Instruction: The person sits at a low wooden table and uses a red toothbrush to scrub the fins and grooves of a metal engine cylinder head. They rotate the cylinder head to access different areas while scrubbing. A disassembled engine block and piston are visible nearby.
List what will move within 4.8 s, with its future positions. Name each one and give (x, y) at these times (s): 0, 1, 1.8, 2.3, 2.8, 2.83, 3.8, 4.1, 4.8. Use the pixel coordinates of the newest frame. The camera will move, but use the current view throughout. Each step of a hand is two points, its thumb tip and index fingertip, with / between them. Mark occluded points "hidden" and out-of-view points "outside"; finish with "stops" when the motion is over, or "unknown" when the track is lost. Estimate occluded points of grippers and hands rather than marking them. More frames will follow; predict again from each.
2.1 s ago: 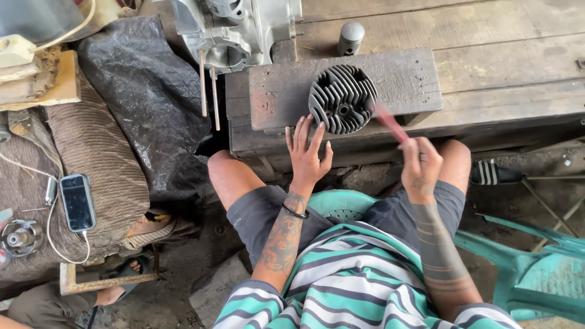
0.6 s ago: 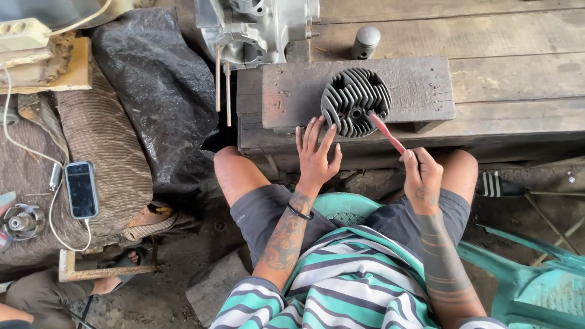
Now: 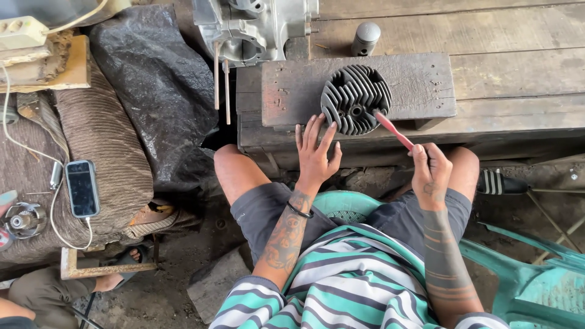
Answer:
red toothbrush: (396, 133) (414, 119) (389, 128) (384, 131) (407, 118) (410, 119) (409, 121) (395, 127) (395, 129)
right hand: (418, 145)/(411, 154) (435, 139)/(421, 149) (413, 143)/(403, 153) (409, 141)/(402, 151) (430, 134)/(418, 144) (430, 134)/(418, 145) (432, 135)/(420, 146) (418, 138)/(409, 149) (416, 140)/(407, 150)

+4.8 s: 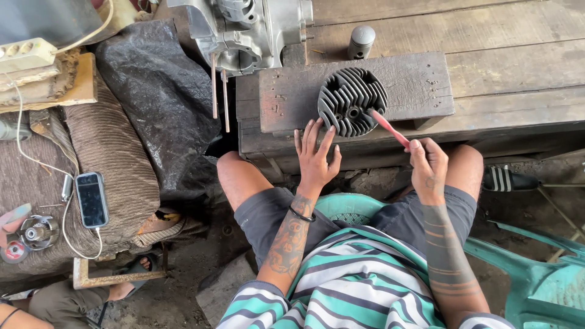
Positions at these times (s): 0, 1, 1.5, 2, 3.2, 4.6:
red toothbrush: (393, 131) (397, 126) (397, 126) (417, 113) (409, 122) (408, 120)
right hand: (414, 141)/(406, 151) (421, 137)/(410, 148) (420, 136)/(412, 147) (437, 129)/(426, 139) (431, 134)/(421, 144) (431, 132)/(418, 140)

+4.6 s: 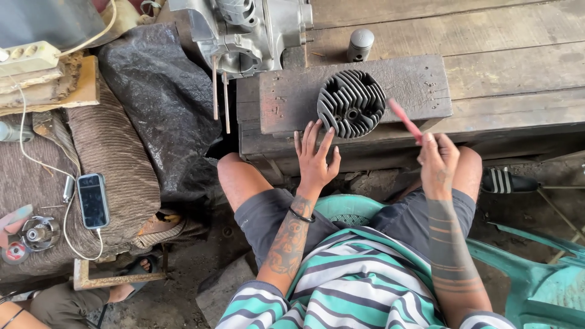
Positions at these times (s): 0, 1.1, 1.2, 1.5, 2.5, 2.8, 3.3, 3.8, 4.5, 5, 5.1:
red toothbrush: (407, 122) (399, 131) (388, 136) (414, 121) (391, 133) (386, 132) (402, 129) (414, 124) (398, 124) (414, 114) (391, 128)
right hand: (429, 133)/(417, 141) (422, 140)/(413, 149) (410, 143)/(402, 152) (435, 134)/(424, 143) (414, 141)/(405, 151) (410, 138)/(401, 146) (425, 137)/(416, 146) (435, 135)/(425, 145) (422, 134)/(414, 139) (437, 127)/(426, 135) (420, 134)/(413, 141)

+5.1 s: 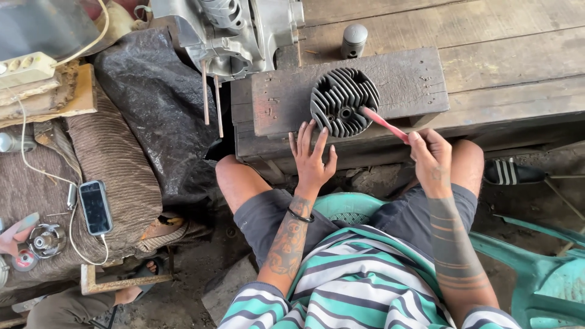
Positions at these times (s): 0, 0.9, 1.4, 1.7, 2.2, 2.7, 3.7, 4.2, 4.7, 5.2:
red toothbrush: (387, 125) (407, 113) (393, 125) (391, 129) (417, 100) (389, 113) (381, 83) (377, 84) (376, 60) (394, 73)
left hand: (331, 145)/(327, 127) (332, 145)/(328, 127) (331, 145)/(329, 127) (332, 144)/(326, 128) (346, 109)/(342, 88) (340, 105)/(341, 82) stops
right hand: (416, 130)/(410, 137) (430, 125)/(421, 132) (419, 131)/(414, 140) (417, 133)/(413, 140) (446, 112)/(437, 121) (420, 105)/(415, 110) (398, 53)/(412, 72) (385, 70)/(391, 82) (386, 78)/(385, 75) (405, 63)/(410, 86)

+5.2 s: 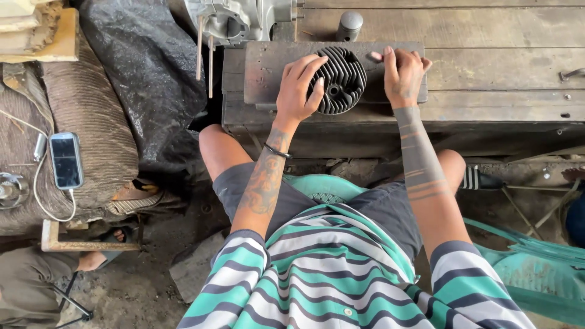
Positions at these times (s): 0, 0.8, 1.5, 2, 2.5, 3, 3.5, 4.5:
red toothbrush: (378, 58) (374, 65) (370, 78) (375, 69) (380, 67) (375, 70) (375, 67) (371, 71)
right hand: (388, 49)/(390, 73) (380, 53)/(391, 72) (381, 57)/(388, 79) (390, 49)/(388, 71) (396, 47)/(395, 74) (392, 49)/(393, 74) (384, 53)/(392, 73) (372, 60)/(391, 76)

